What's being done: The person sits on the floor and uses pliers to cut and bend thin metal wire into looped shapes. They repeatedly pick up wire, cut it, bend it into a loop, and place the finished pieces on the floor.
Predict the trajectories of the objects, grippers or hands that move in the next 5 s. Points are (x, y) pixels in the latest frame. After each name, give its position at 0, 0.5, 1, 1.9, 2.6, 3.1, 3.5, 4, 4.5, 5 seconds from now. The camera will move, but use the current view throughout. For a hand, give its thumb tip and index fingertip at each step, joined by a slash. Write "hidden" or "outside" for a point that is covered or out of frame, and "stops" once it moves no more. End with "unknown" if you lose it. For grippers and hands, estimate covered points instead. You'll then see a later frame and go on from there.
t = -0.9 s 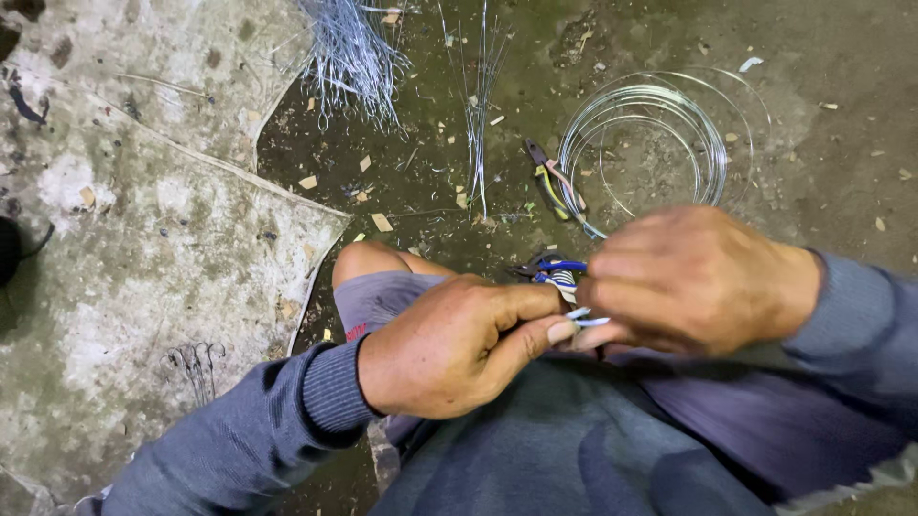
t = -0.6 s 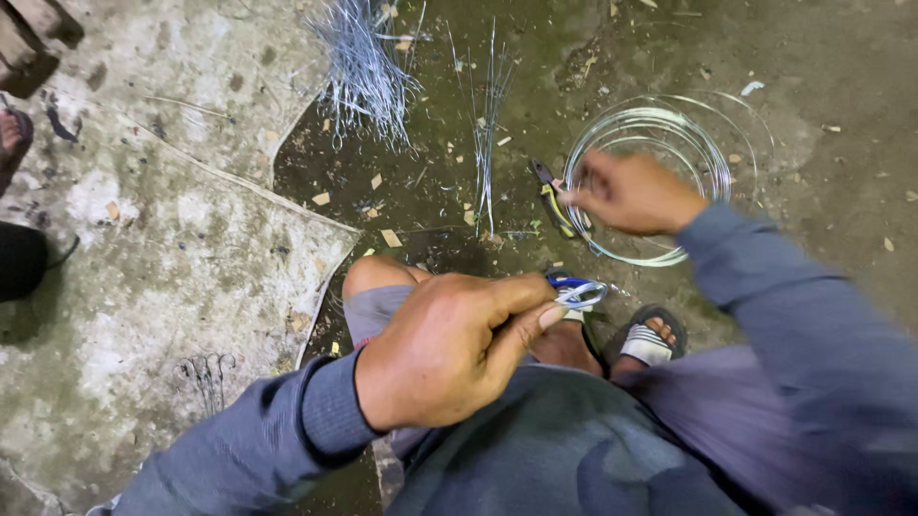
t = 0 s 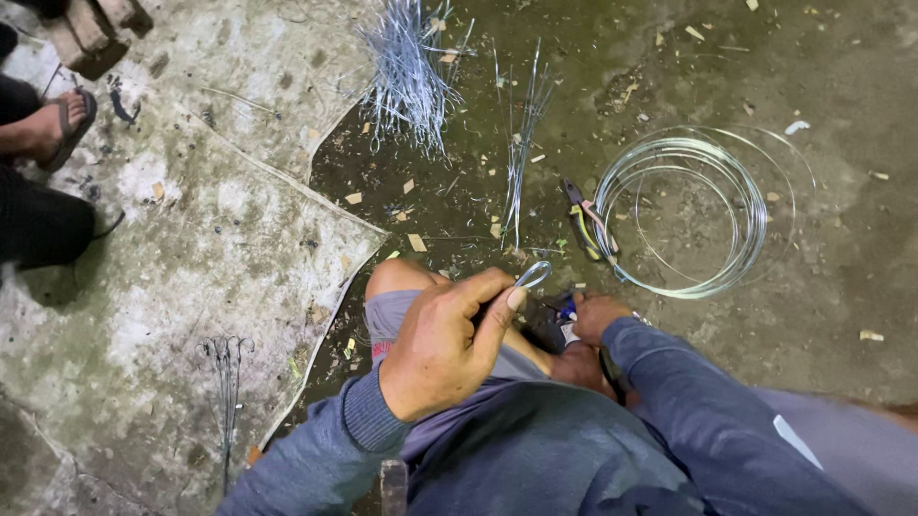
small looped bunch of silver wire: (532, 277) (528, 262) (588, 277) (666, 278) (668, 282) (672, 289) (669, 291) (671, 297) (677, 304) (679, 309)
left hand: (520, 298)/(508, 308) (509, 289)/(515, 298) (564, 302)/(570, 330) (634, 293)/(625, 331) (640, 299)/(639, 328) (646, 303)/(638, 336) (641, 306)/(637, 337) (641, 309)/(634, 340) (646, 318)/(639, 345) (648, 323)/(647, 345)
right hand: (573, 324)/(581, 297) (580, 219)/(594, 184) (621, 267)/(641, 221) (708, 264)/(724, 236) (649, 296)/(651, 257) (651, 298)/(654, 250) (651, 301)/(654, 256) (656, 297)/(672, 270) (666, 291)/(676, 255) (649, 287)/(676, 260)

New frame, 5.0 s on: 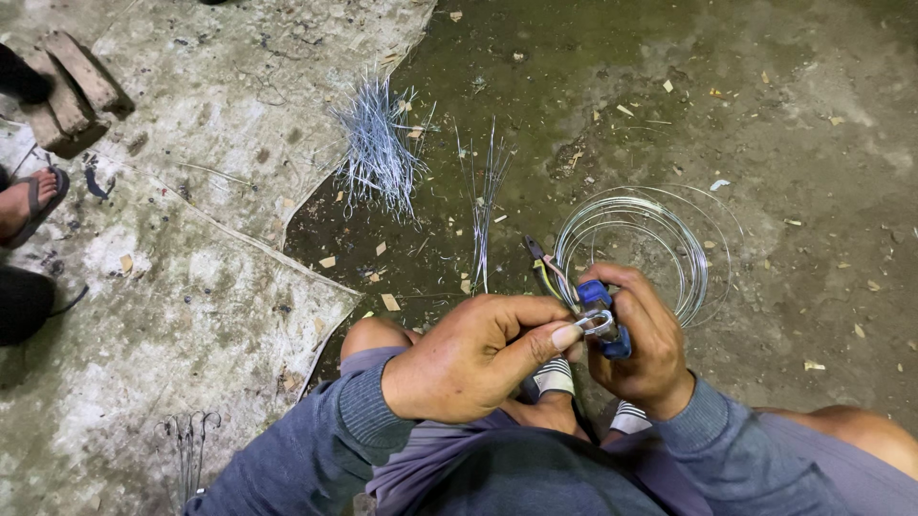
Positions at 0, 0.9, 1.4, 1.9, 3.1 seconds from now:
right hand: (580, 319)/(596, 293) (568, 317)/(591, 293) (556, 327)/(594, 298) (566, 316)/(574, 280) (552, 332)/(589, 298)

